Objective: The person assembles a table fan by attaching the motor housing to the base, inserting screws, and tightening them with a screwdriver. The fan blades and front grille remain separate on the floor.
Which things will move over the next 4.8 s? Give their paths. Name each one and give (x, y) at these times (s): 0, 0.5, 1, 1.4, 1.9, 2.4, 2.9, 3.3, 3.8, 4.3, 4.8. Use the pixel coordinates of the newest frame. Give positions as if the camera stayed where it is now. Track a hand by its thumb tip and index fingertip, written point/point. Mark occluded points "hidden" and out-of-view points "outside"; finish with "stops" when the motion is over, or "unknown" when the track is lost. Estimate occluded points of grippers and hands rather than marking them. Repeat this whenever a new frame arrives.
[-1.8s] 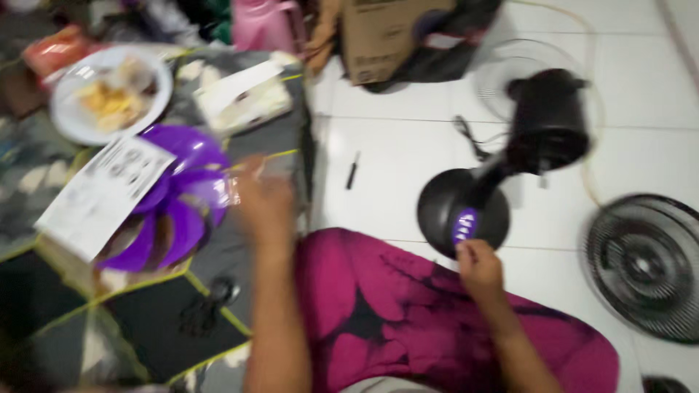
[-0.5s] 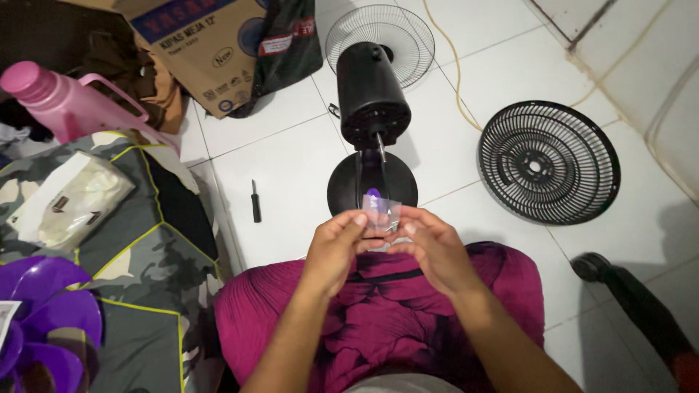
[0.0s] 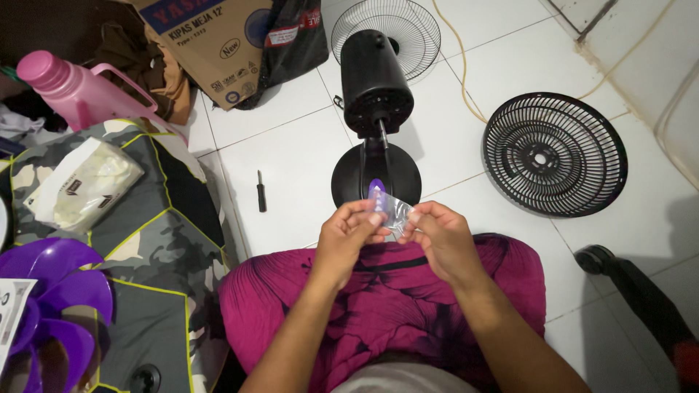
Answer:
small clear plastic screw bag: (392, 214) (393, 220) (396, 236) (395, 223) (391, 217) (392, 225) (394, 224) (402, 217) (401, 221) (402, 217) (394, 217)
left hand: (373, 216)/(376, 207) (393, 229)/(395, 225) (391, 238)/(395, 233) (395, 235)/(396, 230) (397, 230)/(392, 229) (389, 238)/(387, 237) (387, 234)/(388, 232) (395, 228)/(394, 225) (380, 222)/(391, 220) (392, 214)/(392, 207) (385, 216)/(386, 205)
right hand: (415, 215)/(410, 216) (404, 234)/(405, 228) (404, 239)/(400, 238) (404, 232)/(400, 233) (400, 229)/(396, 229) (391, 233)/(392, 232) (396, 231)/(397, 230) (402, 228)/(401, 223) (412, 224)/(405, 219) (414, 213)/(401, 205) (401, 212)/(393, 207)

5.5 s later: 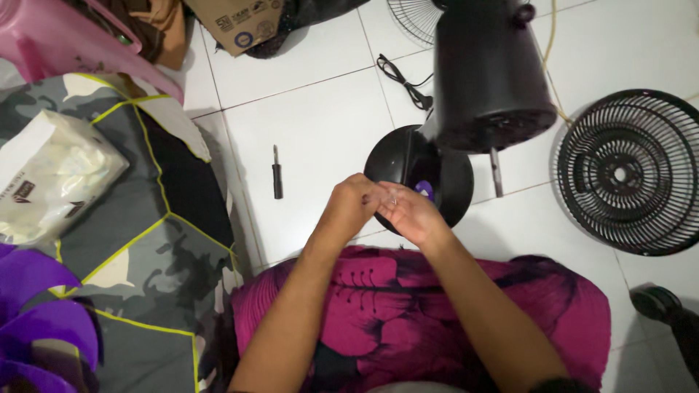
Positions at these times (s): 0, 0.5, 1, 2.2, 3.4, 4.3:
black table fan body with round base: (450, 129) (450, 129) (450, 129) (448, 125) (479, 110) (474, 112)
small clear plastic screw bag: (387, 200) (333, 168) (328, 191) stops
black-handled screwdriver: (277, 175) (277, 175) (277, 175) (277, 175) (277, 175) (429, 206)
left hand: (377, 197)/(385, 190) (324, 175)/(323, 172) (306, 180)/(297, 170) (336, 165)/(328, 157) (278, 161)/(262, 149) (424, 217)/(421, 198)
right hand: (395, 188)/(382, 184) (361, 166)/(354, 168) (348, 165)/(340, 168) (415, 143)/(444, 129) (477, 113)/(454, 129) (454, 205)/(456, 194)

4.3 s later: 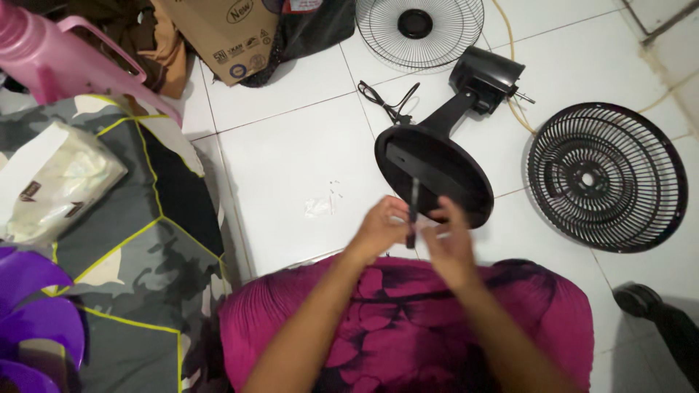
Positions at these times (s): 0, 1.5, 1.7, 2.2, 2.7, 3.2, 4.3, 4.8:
black table fan body with round base: (444, 129) (444, 129) (444, 129) (444, 129) (444, 129) (444, 129) (510, 165) (510, 163)
black-handled screwdriver: (413, 215) (428, 235) (449, 257) (469, 289) (461, 253) (504, 231) (509, 223) (507, 218)
small metal screw: hidden (362, 170) (410, 206) (421, 218) (432, 211) (478, 204) (472, 204) hidden
left hand: (409, 227)/(406, 210) (361, 172)/(362, 168) (403, 195)/(410, 189) (415, 212)/(422, 210) (430, 224)/(436, 218) (374, 148)/(358, 118) (465, 210)/(469, 175) (466, 211)/(470, 177)
right hand: (436, 214)/(438, 204) (409, 242)/(412, 223) (417, 248)/(421, 225) (425, 256)/(431, 230) (435, 250)/(439, 235) (472, 242)/(479, 229) (470, 242)/(479, 229) (477, 230)/(479, 228)

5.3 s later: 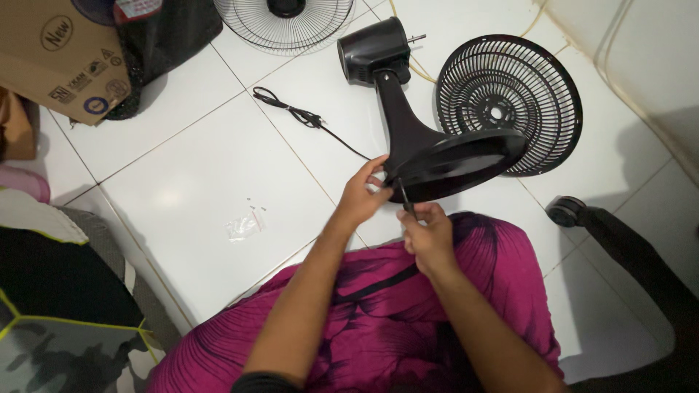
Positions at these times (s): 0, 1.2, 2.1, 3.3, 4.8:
black table fan body with round base: (410, 131) (396, 132) (388, 133) (377, 134) (370, 134)
black-handled screwdriver: (405, 200) (403, 212) (400, 207) (390, 211) (384, 214)
left hand: (387, 186)/(387, 156) (384, 154)/(368, 145) (381, 157)/(366, 155) (370, 156)/(359, 155) (366, 154)/(357, 155)
right hand: (403, 212)/(411, 209) (401, 216)/(410, 213) (401, 216)/(404, 216) (389, 217)/(392, 218) (387, 209)/(389, 214)

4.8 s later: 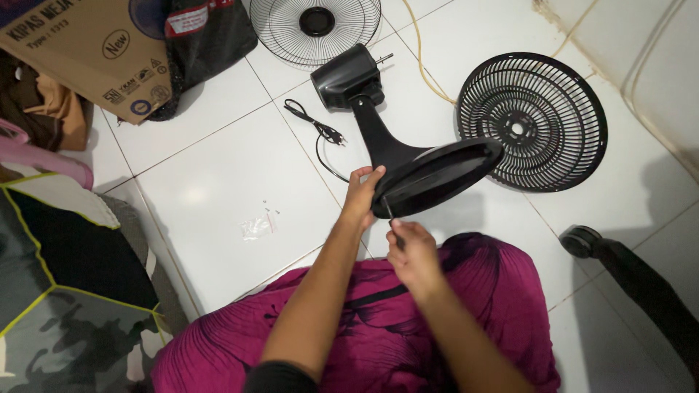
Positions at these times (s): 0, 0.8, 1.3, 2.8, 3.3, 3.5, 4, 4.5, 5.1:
black-handled screwdriver: (394, 226) (393, 223) (391, 239) (409, 246) (403, 249) (401, 250) (401, 246) (397, 232) (390, 221)
small metal screw: (277, 212) (277, 212) (277, 212) hidden (376, 221) (377, 226) (380, 223) (383, 213) hidden
left hand: (382, 167)/(374, 168) (381, 168)/(372, 172) (370, 169)/(368, 171) (308, 196)/(314, 189) (369, 221)/(374, 217) (367, 220)/(371, 219) (373, 221)/(378, 221) (378, 210)/(384, 208) (369, 209)/(353, 174)
right hand: (398, 221)/(399, 226) (396, 225)/(401, 226) (394, 230)/(390, 229) (405, 257)/(403, 238) (398, 257)/(398, 239) (398, 258)/(397, 240) (399, 252)/(399, 236) (395, 234)/(396, 224) (391, 228)/(394, 230)

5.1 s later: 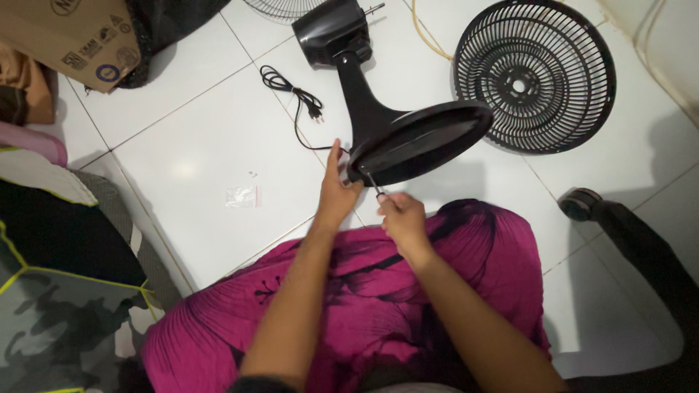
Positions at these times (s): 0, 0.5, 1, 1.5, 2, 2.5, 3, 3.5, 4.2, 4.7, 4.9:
black table fan body with round base: (375, 114) (376, 108) (378, 109) (377, 108) (378, 104) (371, 99) (365, 98) stops
black-handled screwdriver: (379, 192) (381, 195) (384, 193) (383, 188) (386, 193) (376, 192) (373, 187) (375, 187) (372, 178) stops
left hand: (357, 181)/(338, 144) (363, 174)/(356, 147) (364, 174)/(358, 145) (365, 173)/(359, 145) (366, 169)/(361, 143) (353, 166)/(349, 140) (352, 165)/(347, 137) (354, 164)/(348, 136) (356, 162)/(349, 136) stops
right hand: (380, 200)/(383, 202) (384, 196)/(381, 204) (381, 196)/(386, 198) (383, 193)/(385, 197) (386, 191)/(383, 197) (375, 186)/(372, 190) (374, 185)/(369, 191) (380, 181)/(374, 188) (373, 186)/(378, 183) (373, 182)/(380, 182) (373, 181)/(373, 184)

